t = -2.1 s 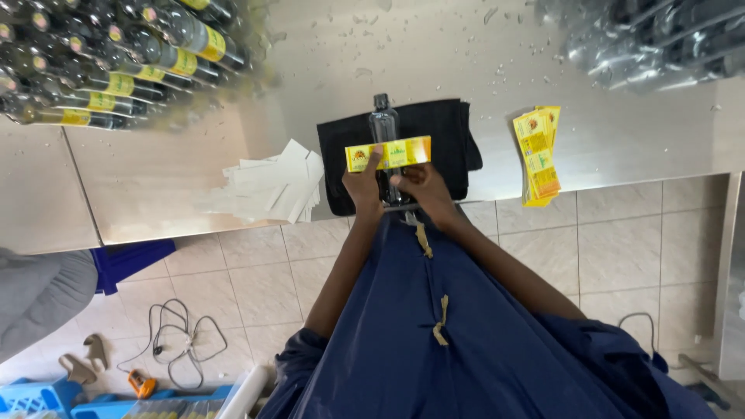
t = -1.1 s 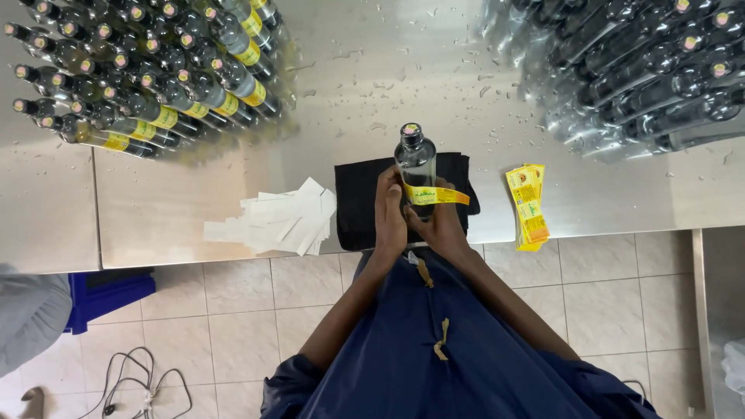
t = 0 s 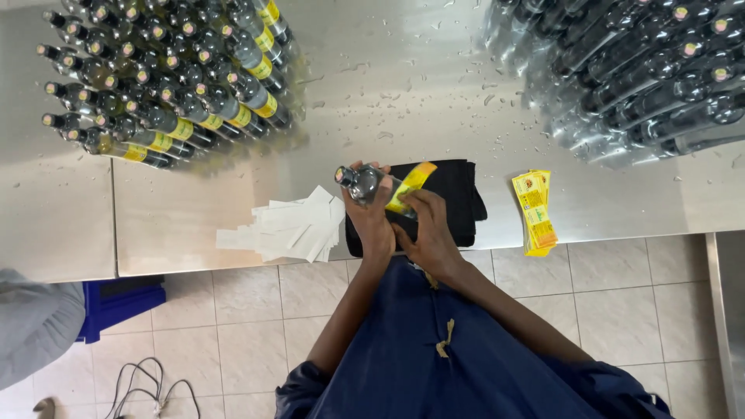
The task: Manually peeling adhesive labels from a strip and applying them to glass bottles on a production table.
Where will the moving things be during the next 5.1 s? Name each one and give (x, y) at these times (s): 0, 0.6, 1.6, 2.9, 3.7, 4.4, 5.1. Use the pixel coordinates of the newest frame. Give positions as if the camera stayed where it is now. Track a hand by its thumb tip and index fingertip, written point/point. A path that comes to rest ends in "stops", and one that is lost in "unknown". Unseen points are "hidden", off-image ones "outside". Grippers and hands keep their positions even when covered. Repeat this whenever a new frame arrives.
clear capped bottle: (378, 190) (369, 207) (251, 183) (188, 137) stops
clear capped bottle: hidden hidden hidden (544, 106) (417, 202) (410, 200) (410, 200)
yellow adhesive label: (406, 191) (391, 218) (264, 181) (201, 140) stops
yellow adhesive label: hidden hidden hidden hidden (534, 210) (538, 212) (483, 201)
left hand: (393, 181)/(361, 163) (394, 211)/(370, 175) (278, 189)/(245, 177) (215, 148)/(162, 152) (392, 220)/(378, 194) (392, 211)/(392, 191) (458, 197)/(454, 185)
right hand: (395, 225)/(401, 196) (382, 227)/(390, 192) (374, 204)/(386, 165) (536, 113)/(592, 91) (404, 181)/(425, 169) (521, 208)/(524, 202) (459, 207)/(469, 187)

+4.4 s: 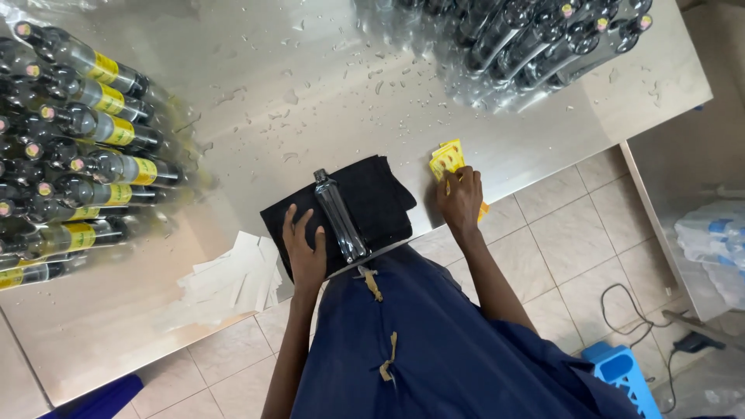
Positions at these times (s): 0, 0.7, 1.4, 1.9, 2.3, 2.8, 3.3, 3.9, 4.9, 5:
yellow adhesive label: (459, 180) (387, 207) (358, 217) (338, 247) (330, 214) (313, 234) (273, 228) (325, 208) (337, 227) (338, 224)
white backing paper strip: hidden (385, 204) (349, 214) (351, 246) (341, 221) (304, 239) (235, 255) (225, 270) hidden hidden
left hand: (321, 229)/(313, 210) (370, 204)/(362, 191) (322, 212)/(319, 200) (340, 224)/(321, 197) (321, 240)/(321, 222) (304, 243)/(312, 228) (207, 275)/(216, 269) (256, 258)/(242, 250) (329, 233)/(323, 233) (330, 230)/(322, 228)
right hand: (445, 178)/(445, 172) (373, 214)/(375, 191) (397, 197)/(394, 197) (360, 213)/(356, 209) (358, 205)/(353, 202) (312, 242)/(304, 238) (334, 206)/(329, 206) (368, 196)/(362, 193) (350, 221)/(360, 223) (349, 216)/(359, 218)

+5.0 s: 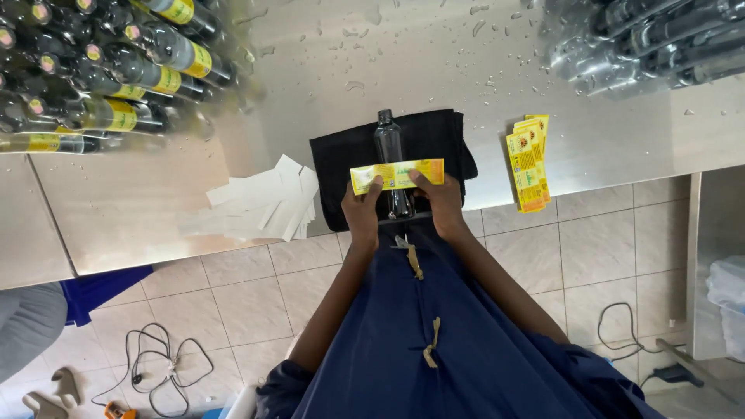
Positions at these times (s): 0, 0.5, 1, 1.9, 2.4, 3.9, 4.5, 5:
clear capped bottle: (392, 161) (392, 161) (392, 161) (392, 161) (392, 159) (410, 153) (374, 166) (348, 176)
yellow adhesive label: (397, 176) (399, 161) (398, 163) (399, 164) (397, 164) (433, 178) (399, 170) (373, 177)
left hand: (382, 178)/(372, 174) (387, 165)/(379, 165) (385, 167)/(378, 167) (385, 167)/(378, 167) (388, 169)/(380, 171) (405, 188)/(399, 144) (380, 149)/(374, 140) (373, 164)/(347, 150)
right hand: (407, 169)/(415, 174) (409, 156)/(416, 157) (410, 158)/(416, 158) (410, 160)/(416, 160) (405, 162)/(413, 161) (402, 200)/(416, 161) (396, 207)/(408, 165) (367, 197)/(374, 162)

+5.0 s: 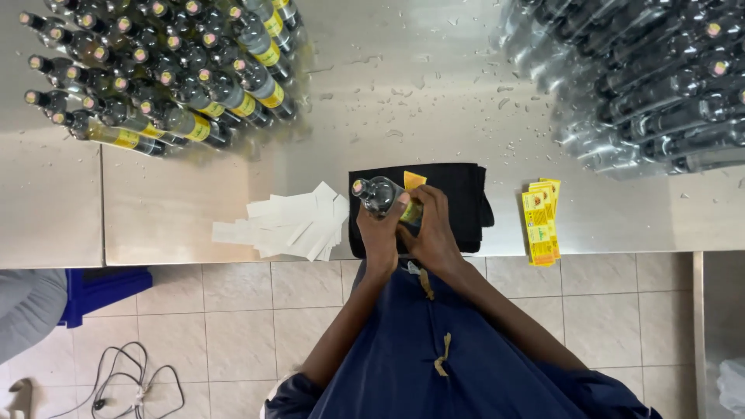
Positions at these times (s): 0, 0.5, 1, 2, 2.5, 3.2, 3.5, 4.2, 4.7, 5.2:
clear capped bottle: (389, 200) (350, 210) (197, 176) (167, 136) stops
clear capped bottle: hidden hidden hidden (630, 26) (489, 160) (419, 193) stops
yellow adhesive label: (412, 203) (367, 221) (216, 177) (177, 139) stops
yellow adhesive label: hidden hidden hidden hidden hidden (542, 222) (542, 222) (542, 222) (550, 216) (502, 220)
left hand: (410, 195)/(387, 182) (371, 209)/(346, 190) (228, 169)/(184, 170) (231, 184)/(200, 168) (411, 223)/(412, 197) (389, 213)/(399, 195) (396, 213)/(401, 197) (394, 215)/(403, 197) (383, 210)/(394, 197) (480, 202)/(478, 183)
right hand: (398, 225)/(409, 195) (364, 235)/(362, 203) (399, 227)/(405, 200) (609, 26)/outside (508, 136)/(528, 131) (416, 195)/(438, 182) (408, 209)/(433, 192) (410, 212)/(437, 190) (532, 206)/(538, 201) (501, 201)/(503, 188)

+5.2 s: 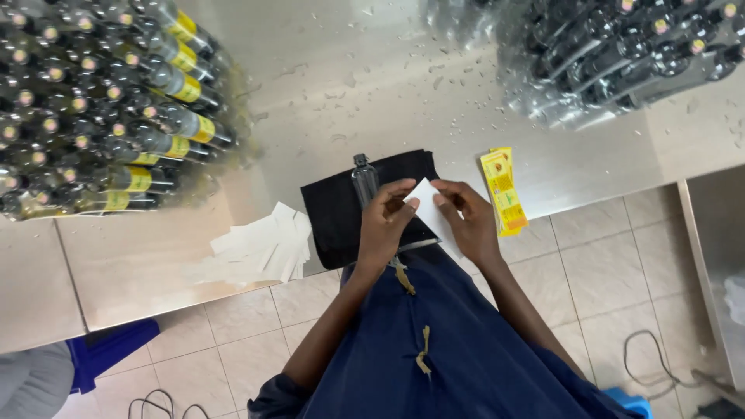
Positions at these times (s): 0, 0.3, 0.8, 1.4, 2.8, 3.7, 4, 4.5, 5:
yellow adhesive label: (435, 216) (417, 211) (425, 221) (389, 230) (330, 217) (362, 211) (371, 213) (369, 204) (371, 200)
white backing paper strip: (433, 214) (415, 208) (420, 223) (396, 243) (283, 230) hidden hidden hidden hidden
left hand: (416, 200)/(412, 180) (404, 200)/(402, 187) (403, 206)/(406, 189) (385, 211)/(372, 180) (250, 234)/(257, 220) (374, 225)/(360, 204) (352, 216)/(351, 210) (355, 206)/(351, 204) (357, 201)/(353, 200)
right hand: (436, 195)/(436, 181) (408, 209)/(413, 190) (432, 197)/(430, 193) (405, 205)/(408, 186) (373, 211)/(366, 193) (378, 229)/(375, 216) (382, 236)/(382, 238) (378, 200)/(389, 208) (381, 197)/(390, 198)

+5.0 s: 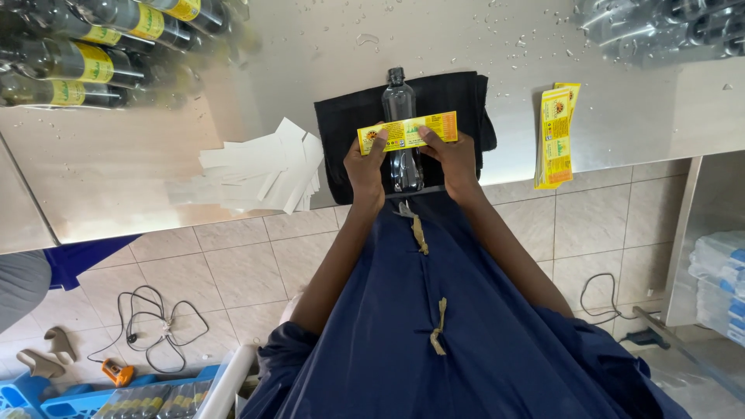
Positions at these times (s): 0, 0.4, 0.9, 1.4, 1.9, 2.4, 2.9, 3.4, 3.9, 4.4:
clear capped bottle: (402, 128) (402, 128) (402, 128) (402, 128) (402, 130) (437, 123) (456, 121) (452, 131) (370, 155) (367, 166)
yellow adhesive label: (406, 133) (406, 134) (406, 134) (406, 133) (406, 134) (437, 136) (461, 140) (468, 142) (394, 137) (396, 162)
left hand: (386, 131)/(379, 128) (385, 132)/(379, 131) (385, 133)/(378, 132) (386, 132)/(381, 133) (392, 132)/(383, 133) (421, 131)/(396, 115) (422, 140)/(429, 117) (454, 165)/(451, 110) (371, 120)/(360, 108) (391, 154)/(373, 122)
right hand: (417, 130)/(424, 132) (416, 131)/(423, 133) (416, 132)/(422, 133) (416, 131)/(423, 132) (414, 131)/(420, 132) (410, 172)/(419, 130) (421, 162)/(430, 126) (428, 177)/(434, 132) (414, 177)/(434, 134) (382, 182)/(393, 141)

